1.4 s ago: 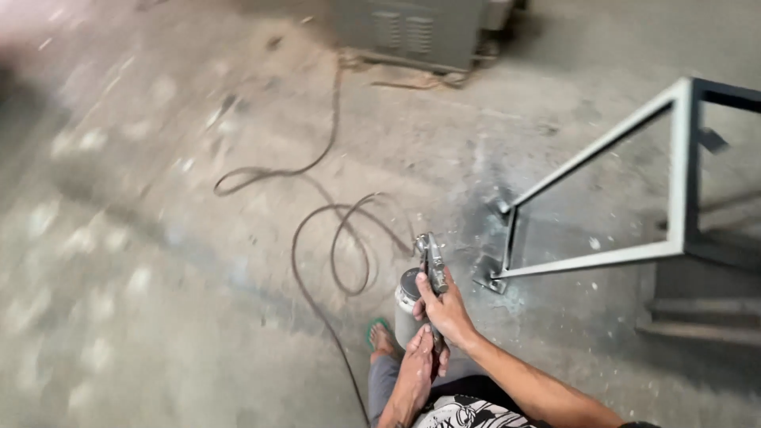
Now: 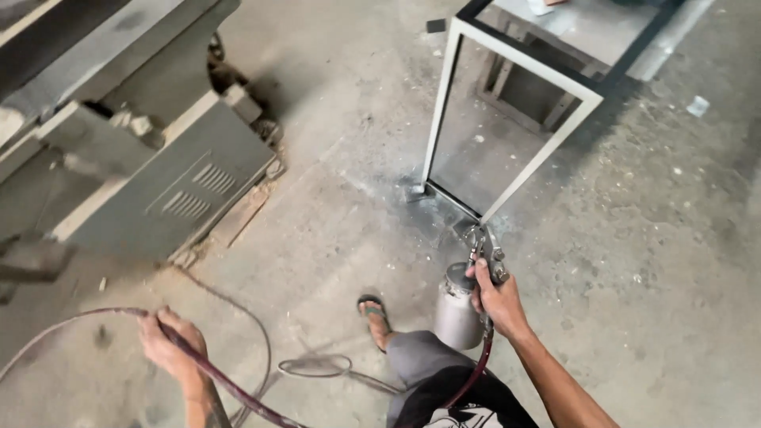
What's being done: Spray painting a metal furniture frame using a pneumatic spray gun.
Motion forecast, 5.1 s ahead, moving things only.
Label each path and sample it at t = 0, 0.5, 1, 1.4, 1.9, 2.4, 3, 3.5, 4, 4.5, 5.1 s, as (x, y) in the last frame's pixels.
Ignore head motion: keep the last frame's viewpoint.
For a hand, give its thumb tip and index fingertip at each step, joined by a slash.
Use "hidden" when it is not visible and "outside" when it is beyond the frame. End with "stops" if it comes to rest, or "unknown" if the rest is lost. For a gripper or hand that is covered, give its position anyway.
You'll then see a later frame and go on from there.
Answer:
silver spray gun with paint cup: (470, 285) (484, 177) (481, 136) (396, 75) (410, 82) (454, 123) (367, 73) (354, 67) (363, 106) (351, 108) (373, 133)
dark red air hose: (184, 345) (221, 269) (244, 221) (232, 191) (241, 157) (251, 180) (228, 174) (250, 158) (235, 161) (245, 168) (252, 172)
right hand: (480, 258)/(467, 278) (504, 168)/(493, 169) (498, 121)/(490, 133) (393, 62)/(399, 84) (414, 68)/(414, 95) (464, 103)/(476, 131) (356, 67)/(368, 80) (333, 64)/(352, 80) (350, 101)/(362, 113) (335, 102)/(352, 118) (361, 129)/(369, 137)

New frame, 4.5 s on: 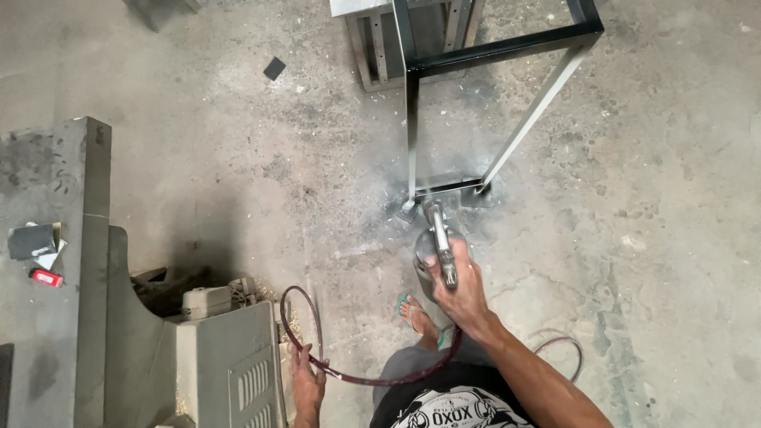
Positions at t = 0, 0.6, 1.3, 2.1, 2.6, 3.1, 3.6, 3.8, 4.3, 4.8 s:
silver spray gun with paint cup: (438, 245) (445, 235) (435, 247) (436, 255) (444, 260) (461, 261) (447, 259) (446, 263) (447, 261) (435, 259)
dark red air hose: (321, 366) (344, 368) (383, 331) (386, 290) (386, 291) (385, 295) (384, 295) (383, 295) (376, 296) (376, 296)
left hand: (321, 365)/(310, 342) (343, 364)/(336, 349) (385, 330)/(378, 317) (397, 286)/(389, 281) (395, 284)/(389, 280) (388, 280)/(382, 278) (387, 281)/(383, 279) (387, 281)/(383, 279) (376, 282)/(374, 280) (376, 283)/(374, 278)
right hand: (428, 257)/(438, 249) (436, 244)/(441, 241) (431, 253)/(436, 253) (431, 258)/(437, 258) (441, 255)/(444, 261) (462, 273)/(458, 267) (447, 257)/(449, 260) (444, 258)/(446, 260) (445, 274)/(447, 267) (430, 266)/(431, 259)

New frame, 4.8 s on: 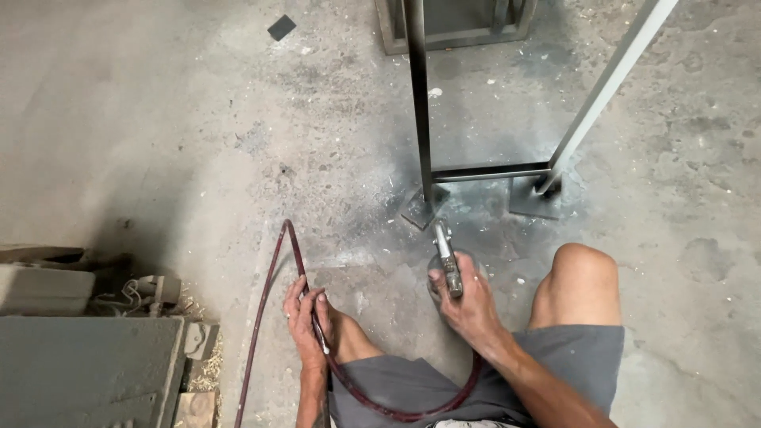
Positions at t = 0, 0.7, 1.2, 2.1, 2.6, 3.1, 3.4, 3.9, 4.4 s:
silver spray gun with paint cup: (447, 262) (511, 194) (506, 235) (643, 107) (537, 222) (603, 107) (670, 19) outside outside
dark red air hose: (316, 327) (314, 317) (330, 320) (327, 296) (312, 279) (275, 307) (295, 297) (330, 266) (348, 255)
left hand: (321, 298)/(323, 290) (316, 297)/(312, 289) (332, 292)/(333, 287) (334, 293)/(330, 280) (379, 299)/(379, 280) (444, 267)/(480, 215) (456, 237)/(481, 217) (433, 257)/(443, 236) (404, 253)/(414, 239)
right hand: (434, 275)/(439, 263) (503, 253)/(509, 202) (516, 233)/(502, 227) (721, 200)/(648, 124) (565, 222)/(541, 223) (683, 168)/(621, 102) outside/(630, 50) outside outside

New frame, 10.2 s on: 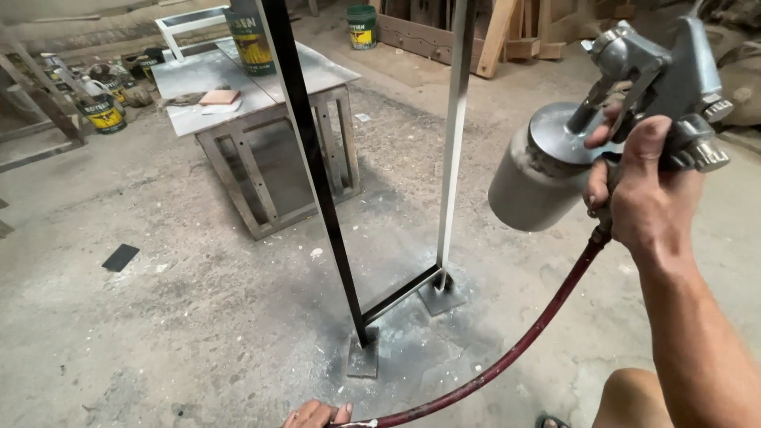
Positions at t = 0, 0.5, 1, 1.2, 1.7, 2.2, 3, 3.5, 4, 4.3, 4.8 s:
silver spray gun with paint cup: (594, 128) (536, 235) (514, 295) (503, 311) (482, 351) (474, 357) (434, 400) (465, 369) (434, 339) (438, 328) (442, 305)
right hand: (654, 118)/(607, 116) (558, 220)/(539, 225) (516, 277)/(513, 294) (504, 293)/(504, 306) (477, 325)/(481, 329) (472, 337)/(476, 341) (426, 384)/(435, 398) (452, 357)/(462, 362) (424, 342)/(430, 341) (438, 333)/(428, 329) (425, 316)/(438, 304)

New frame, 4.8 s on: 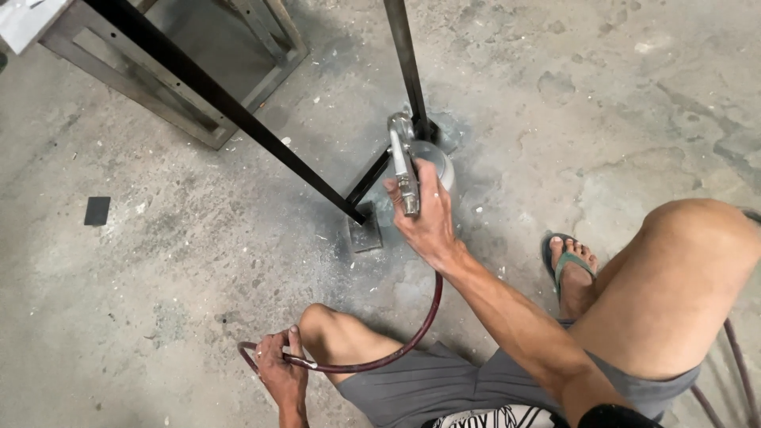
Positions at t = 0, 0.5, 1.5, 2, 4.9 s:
silver spray gun with paint cup: (410, 169) (420, 178) (389, 109) (387, 102) (459, 136)
dark red air hose: (302, 361) (307, 361) (304, 358) (302, 357) (286, 345)
left hand: (292, 331)/(293, 335) (298, 332)/(301, 336) (296, 333)/(296, 334) (294, 330)/(295, 330) (334, 322)/(337, 325)
right hand: (393, 187)/(407, 168) (412, 184)/(414, 183) (364, 123)/(377, 105) (372, 126)/(384, 100) (465, 131)/(451, 133)

